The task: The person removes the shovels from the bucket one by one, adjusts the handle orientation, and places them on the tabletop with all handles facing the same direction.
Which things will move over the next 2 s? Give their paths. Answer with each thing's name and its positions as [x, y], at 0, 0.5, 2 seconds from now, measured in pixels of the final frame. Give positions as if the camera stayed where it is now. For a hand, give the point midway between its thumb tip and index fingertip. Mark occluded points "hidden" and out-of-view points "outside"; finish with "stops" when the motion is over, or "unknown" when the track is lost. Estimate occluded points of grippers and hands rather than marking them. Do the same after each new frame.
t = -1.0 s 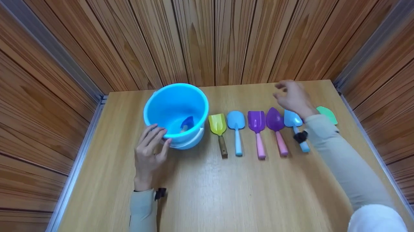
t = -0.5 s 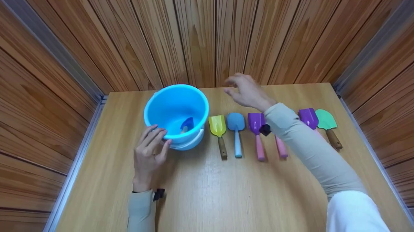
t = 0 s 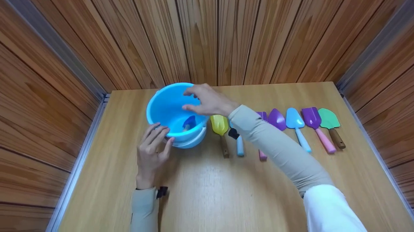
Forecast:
dark blue shovel with pale wooden handle: [188, 125] hidden [184, 108]
right hand: [186, 102] [180, 124] [192, 116]

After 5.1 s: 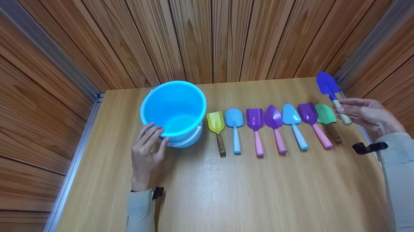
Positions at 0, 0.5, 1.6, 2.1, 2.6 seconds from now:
dark blue shovel with pale wooden handle: [332, 95] [347, 109] hidden [344, 121] [343, 122]
right hand: [340, 105] [353, 117] unknown

